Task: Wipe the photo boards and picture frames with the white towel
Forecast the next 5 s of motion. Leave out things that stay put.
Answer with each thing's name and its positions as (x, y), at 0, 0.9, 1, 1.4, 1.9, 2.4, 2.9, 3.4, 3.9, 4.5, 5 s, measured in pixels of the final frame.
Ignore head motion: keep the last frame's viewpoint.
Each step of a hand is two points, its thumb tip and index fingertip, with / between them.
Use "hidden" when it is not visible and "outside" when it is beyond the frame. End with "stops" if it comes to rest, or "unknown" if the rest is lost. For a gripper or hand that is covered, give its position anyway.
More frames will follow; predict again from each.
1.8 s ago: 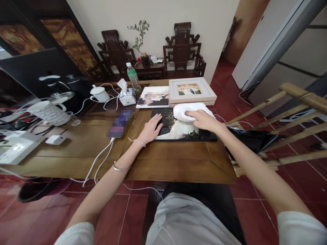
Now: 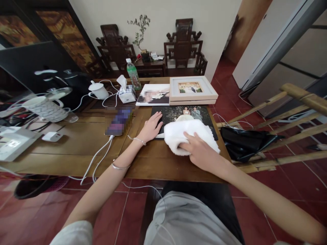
white fluffy towel: (189, 136) (187, 137) (191, 141) (182, 113) (187, 132) (167, 106) (192, 108) (208, 134) (201, 112) (206, 132) (200, 107)
left hand: (162, 122)/(164, 115) (160, 122)/(164, 114) (161, 122)/(164, 115) (158, 116)/(161, 110) (162, 120)/(163, 112) (163, 123)/(165, 118) (163, 123)/(166, 118) (163, 123)/(165, 115) (164, 123)/(166, 118) stops
right hand: (195, 151)/(175, 145) (191, 152)/(172, 147) (196, 156)/(175, 150) (180, 124)/(167, 120) (193, 146)/(175, 142) (164, 109)/(157, 106) (196, 114)/(185, 109) (217, 152)/(196, 146) (205, 124)/(190, 119) (217, 149)/(197, 150) (207, 117)/(191, 116)

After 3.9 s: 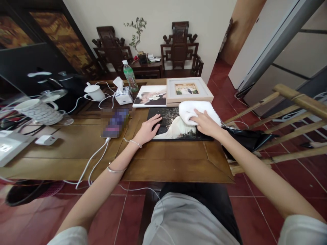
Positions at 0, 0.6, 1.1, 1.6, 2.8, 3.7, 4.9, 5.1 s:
white fluffy towel: (198, 113) (203, 132) (196, 108) (204, 133) (194, 134) (184, 120) (180, 122) (183, 137)
right hand: (202, 125)/(187, 120) (213, 149)/(194, 150) (203, 118)/(187, 116) (217, 149)/(197, 149) (201, 150)/(182, 148) (188, 133)/(171, 130) (183, 135)/(165, 132) (187, 153)/(167, 150)

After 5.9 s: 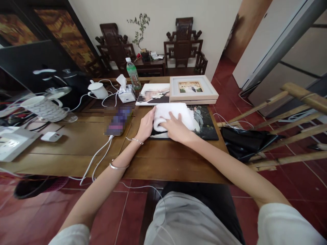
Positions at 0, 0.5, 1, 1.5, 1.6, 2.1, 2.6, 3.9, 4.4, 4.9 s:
white fluffy towel: (174, 116) (189, 127) (165, 107) (201, 108) (205, 112) (207, 129) (201, 107) (189, 112) (190, 136) (181, 107)
left hand: (153, 111)/(158, 108) (162, 119)/(162, 113) (161, 121)/(164, 117) stops
right hand: (172, 129)/(159, 126) (197, 141)/(177, 137) (162, 112)/(153, 111) (204, 118)/(191, 113) (209, 125)/(195, 120) (217, 144)/(198, 139) (206, 117)/(192, 114) (190, 124)/(175, 119) (195, 149)/(174, 147) (183, 116)/(170, 114)

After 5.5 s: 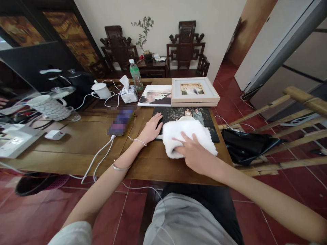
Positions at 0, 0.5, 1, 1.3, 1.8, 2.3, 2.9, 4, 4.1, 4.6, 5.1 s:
white fluffy towel: (187, 137) (179, 114) (181, 126) (183, 136) (175, 114) (185, 130) (166, 108) (212, 134) (209, 130) (200, 108) (213, 142)
left hand: (162, 123)/(164, 117) (160, 122)/(164, 115) (159, 122)/(163, 116) (159, 122)/(162, 116) (155, 114)/(158, 108) (163, 122)/(164, 115) (162, 123)/(165, 118) (160, 124)/(163, 116) stops
right hand: (191, 153)/(171, 149) (177, 123)/(165, 121) (183, 139)/(166, 136) (185, 148)/(168, 147) (172, 125)/(159, 122) (191, 141)/(174, 140) (162, 110)/(155, 110) (221, 150)/(202, 146) (218, 143)/(201, 140) (208, 117)/(196, 113) (220, 161)/(200, 154)

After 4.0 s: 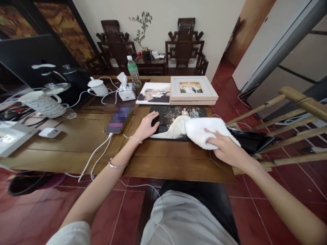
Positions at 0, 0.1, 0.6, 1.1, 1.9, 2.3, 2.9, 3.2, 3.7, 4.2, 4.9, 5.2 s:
white fluffy towel: (210, 133) (207, 128) (199, 107) (211, 140) (196, 107) (202, 129) (191, 116) (187, 110) (192, 142) (181, 110) (189, 138) (183, 125)
right hand: (219, 148)/(200, 144) (216, 141)/(199, 138) (207, 116)/(194, 112) (218, 158)/(198, 152) (200, 111)/(188, 109) (208, 145)/(190, 140) (195, 125)/(181, 122) (189, 120)/(174, 115) (194, 156)/(175, 154) (180, 115)/(170, 115) (189, 153)/(172, 150) (186, 136)/(170, 136)

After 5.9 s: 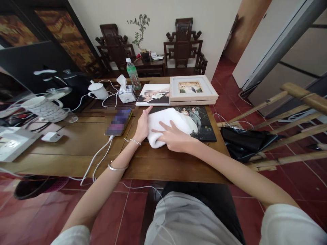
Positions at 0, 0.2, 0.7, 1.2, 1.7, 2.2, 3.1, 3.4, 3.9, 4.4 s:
white fluffy towel: (168, 126) (177, 135) (181, 110) (169, 108) (206, 120) (205, 126) (198, 109) (206, 131) (199, 119) (192, 107)
left hand: (144, 110)/(153, 105) (156, 116)/(158, 108) (162, 122)/(164, 117) stops
right hand: (170, 139)/(156, 143) (184, 146)/(164, 151) (178, 116)/(168, 115) (165, 110)/(159, 110) (211, 134)/(197, 130) (214, 140)/(195, 138) (204, 117)/(190, 115) (216, 147)/(196, 145) (206, 130)/(190, 129) (192, 114)/(180, 112)

